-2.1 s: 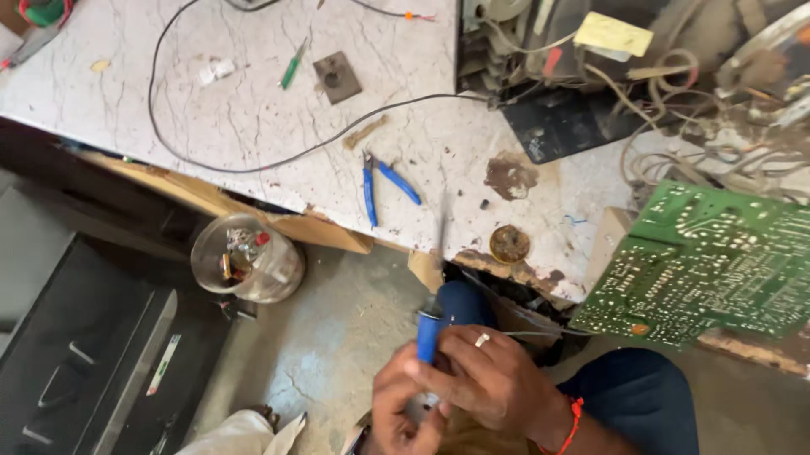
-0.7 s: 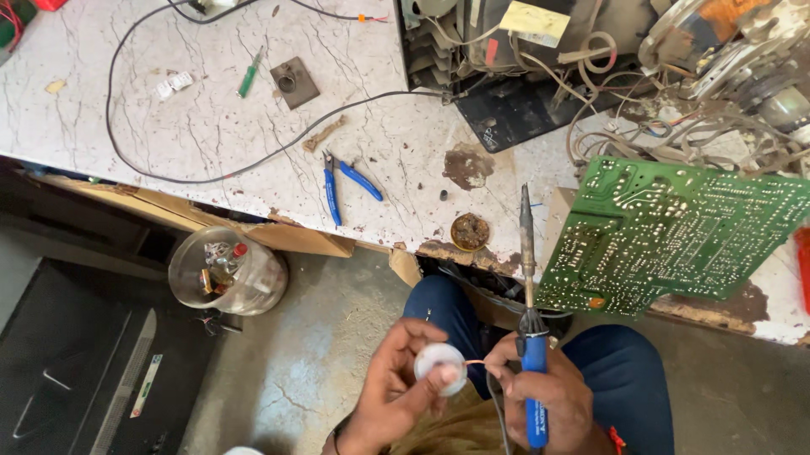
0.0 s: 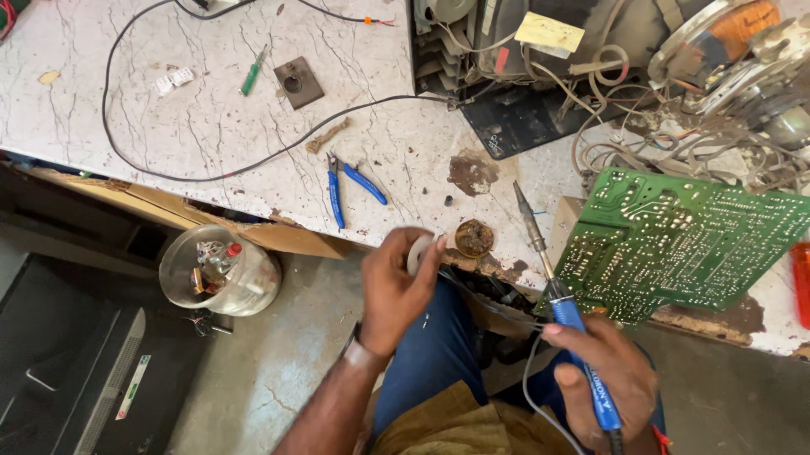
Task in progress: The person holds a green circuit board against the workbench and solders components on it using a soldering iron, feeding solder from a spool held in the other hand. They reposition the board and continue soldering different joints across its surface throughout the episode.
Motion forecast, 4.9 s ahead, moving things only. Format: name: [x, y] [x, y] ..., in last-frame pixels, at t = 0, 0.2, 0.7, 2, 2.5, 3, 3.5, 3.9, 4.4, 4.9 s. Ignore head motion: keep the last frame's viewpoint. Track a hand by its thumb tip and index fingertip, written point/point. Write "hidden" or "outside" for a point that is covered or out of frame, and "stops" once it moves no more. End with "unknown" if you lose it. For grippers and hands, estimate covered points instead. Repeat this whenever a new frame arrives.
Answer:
blue-handled soldering iron: [561, 303] [538, 309] [517, 307] [517, 289] [519, 284] [515, 285] [612, 437] outside [655, 443] [630, 419]
white spool of desoldering wick: [421, 255] [429, 242] [431, 237] [433, 227] [431, 225] [431, 223] [401, 260] [523, 340] [551, 319] [548, 317]
left hand: [438, 244]/[431, 241] [445, 231]/[434, 237] [447, 236]/[441, 239] [450, 229]/[444, 234] [447, 228]/[443, 232] [445, 226]/[442, 229] [428, 249]/[420, 255] [544, 324]/[536, 319] [569, 305]/[563, 306] [566, 304]/[559, 304]
right hand: [556, 360]/[565, 320] [547, 352]/[566, 319] [526, 338]/[533, 307] [525, 315]/[533, 284] [527, 308]/[535, 280] [523, 311]/[529, 280] outside/[629, 419] outside outside/[682, 454] [624, 446]/[652, 429]

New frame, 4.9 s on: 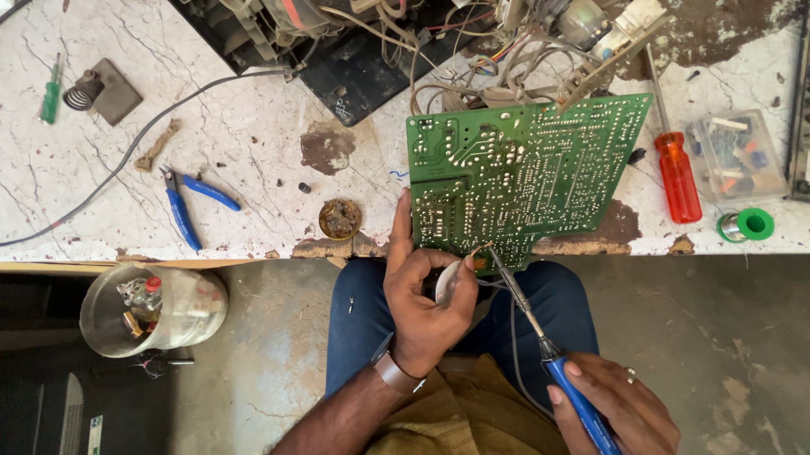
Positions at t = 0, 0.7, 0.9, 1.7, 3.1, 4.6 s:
blue-handled soldering iron: [552, 356] [535, 353] [530, 353] [527, 353] [523, 356] [521, 356]
right hand: [552, 383]/[570, 361] [538, 379]/[551, 357] [533, 387]/[544, 358] [529, 380]/[544, 360] [523, 381]/[539, 362] [521, 382]/[537, 366]

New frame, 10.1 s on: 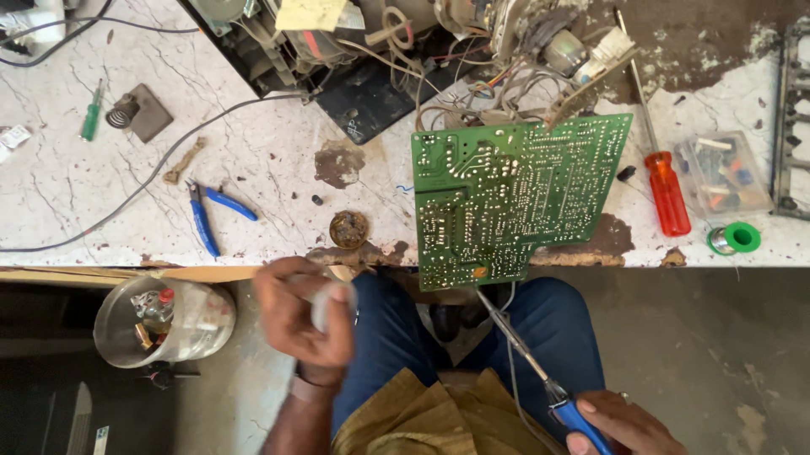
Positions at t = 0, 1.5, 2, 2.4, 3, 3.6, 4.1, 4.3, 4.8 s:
blue-handled soldering iron: [558, 397] [584, 388] outside outside [551, 350] [538, 349] [577, 338] [593, 332] [600, 320]
white spool of desoldering wick: [328, 307] [234, 221] stops
green spool of solder wire: [732, 241] [732, 241] [732, 241] [736, 285] [479, 356] [482, 365] [467, 365] [445, 364] [397, 354]
left hand: [334, 283]/[327, 291] [254, 236]/[230, 219] [376, 322]/[363, 304] [471, 364]/[461, 323] [482, 346]/[500, 319] [474, 345]/[496, 313] [478, 397]/[483, 367] [481, 381]/[468, 369] [432, 357]/[420, 359]
right hand: [573, 430]/[589, 398] [587, 408]/[585, 382] [725, 264]/[793, 282] [706, 290]/[774, 316] [533, 400]/[535, 349] [531, 399]/[526, 350] [562, 391]/[554, 359] [576, 387]/[567, 354] [584, 372]/[579, 343]

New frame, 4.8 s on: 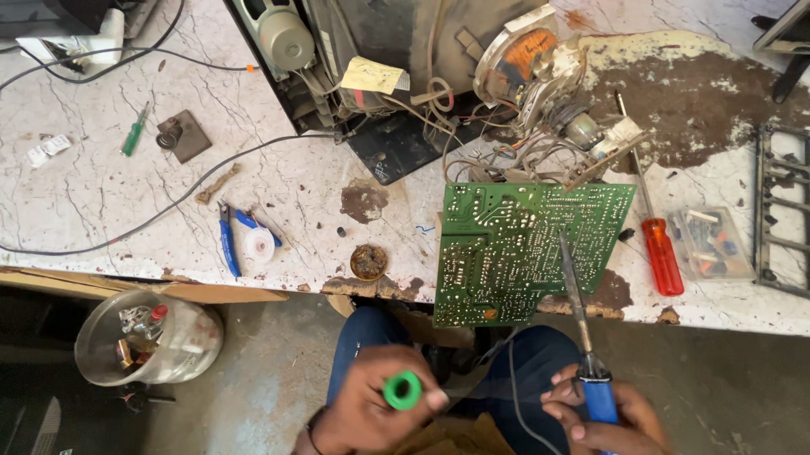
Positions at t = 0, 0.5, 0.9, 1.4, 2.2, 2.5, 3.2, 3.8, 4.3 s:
blue-handled soldering iron: [595, 374] [591, 333] [577, 301] [570, 298] [559, 303] [558, 305] [558, 303] [550, 306] [548, 306]
green spool of solder wire: [402, 391] [358, 304] [375, 286] [376, 283] [375, 282] [379, 279] stops
left hand: [437, 397]/[425, 398] [405, 288]/[397, 296] [421, 271]/[413, 272] [418, 268]/[411, 273] [420, 269]/[415, 271] [422, 267]/[418, 271] stops
right hand: [579, 426]/[574, 395] [624, 379]/[623, 340] [616, 333]/[595, 313] [604, 327]/[587, 307] [589, 334]/[583, 305] [587, 335]/[581, 306] [588, 335]/[583, 307] [577, 340]/[572, 313] [576, 343]/[574, 318]

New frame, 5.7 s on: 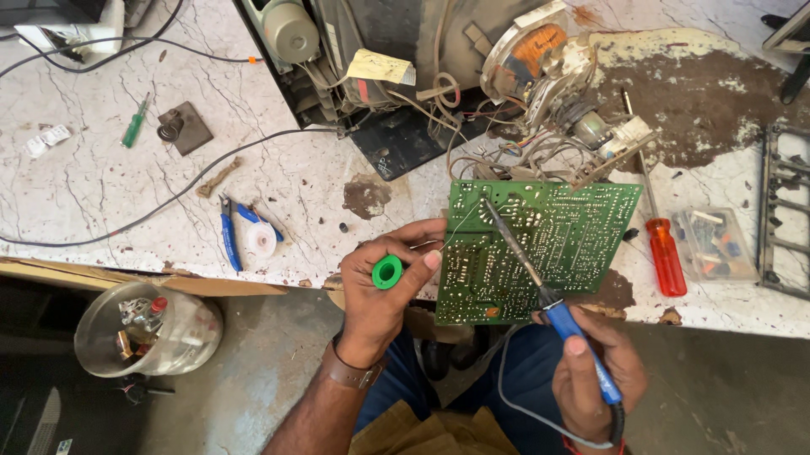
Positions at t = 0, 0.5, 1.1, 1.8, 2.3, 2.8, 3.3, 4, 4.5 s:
right hand: [577, 340]/[578, 314] [565, 346]/[571, 319] [589, 328]/[579, 302] [569, 342]/[571, 312] [581, 332]/[579, 305] [595, 337]/[582, 314] [565, 349]/[570, 323] [598, 330]/[581, 307] [586, 337]/[578, 313]

